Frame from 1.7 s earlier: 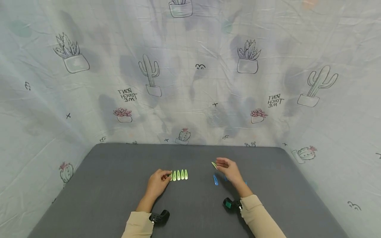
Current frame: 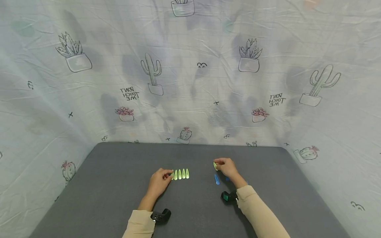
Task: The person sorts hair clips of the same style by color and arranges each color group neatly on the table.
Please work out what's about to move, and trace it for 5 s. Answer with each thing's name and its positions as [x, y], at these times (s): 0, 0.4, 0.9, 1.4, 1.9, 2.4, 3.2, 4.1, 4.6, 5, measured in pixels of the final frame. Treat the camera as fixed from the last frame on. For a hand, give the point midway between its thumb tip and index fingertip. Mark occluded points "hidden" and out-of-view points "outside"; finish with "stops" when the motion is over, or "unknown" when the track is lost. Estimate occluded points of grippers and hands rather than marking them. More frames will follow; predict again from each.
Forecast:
green hair clip: [215, 166] [214, 166] [205, 170] [194, 173] stops
left hand: [170, 176] [170, 176] [170, 176] [170, 176] [170, 176] [170, 175] [175, 172] [219, 179] [216, 178] [215, 180]
right hand: [214, 165] [212, 165] [203, 168] [192, 173] [189, 172] [191, 172] [206, 173] [250, 183] [248, 186] [247, 186]

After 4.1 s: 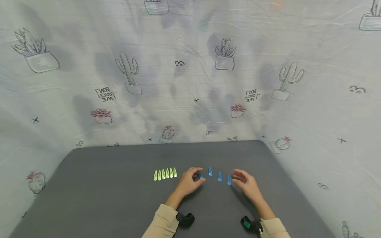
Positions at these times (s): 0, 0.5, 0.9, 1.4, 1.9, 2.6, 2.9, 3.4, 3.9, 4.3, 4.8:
blue hair clip: [201, 176] [200, 174] [199, 174] [198, 174] [199, 179] [181, 181] [163, 185] [156, 188] stops
left hand: [202, 175] [199, 175] [198, 176] [196, 175] [197, 179] [179, 182] [161, 184] [153, 188] stops
right hand: [231, 176] [230, 179] [229, 179] [229, 179] [229, 178] [229, 178] [229, 178] [230, 178] [230, 178] [232, 174] [225, 172]

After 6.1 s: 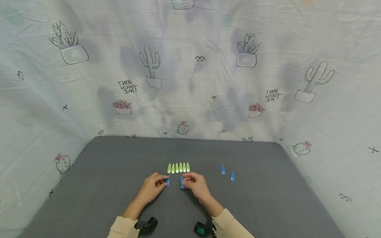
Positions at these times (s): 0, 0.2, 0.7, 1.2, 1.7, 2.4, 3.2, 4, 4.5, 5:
blue hair clip: [182, 182] [177, 182] [172, 181] stops
right hand: [180, 181] [175, 181] [171, 179] [172, 178] [182, 174] [207, 173] [229, 171] [233, 174] stops

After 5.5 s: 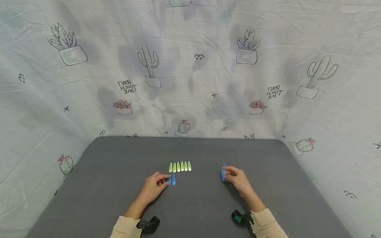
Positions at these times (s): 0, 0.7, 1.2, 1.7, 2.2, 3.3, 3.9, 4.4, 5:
blue hair clip: [223, 175] [198, 177] [183, 178] [178, 179] stops
right hand: [222, 174] [197, 177] [181, 178] [176, 177] [177, 177] [204, 171] [222, 165] stops

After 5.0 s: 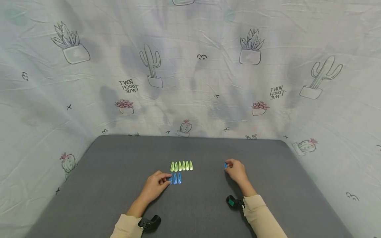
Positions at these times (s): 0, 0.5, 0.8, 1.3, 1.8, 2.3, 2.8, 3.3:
blue hair clip: [226, 166] [223, 168] [219, 169] [203, 173] [190, 176] [184, 177] stops
right hand: [225, 167] [222, 168] [218, 168] [202, 172] [188, 175] [183, 176] [182, 177] [188, 174]

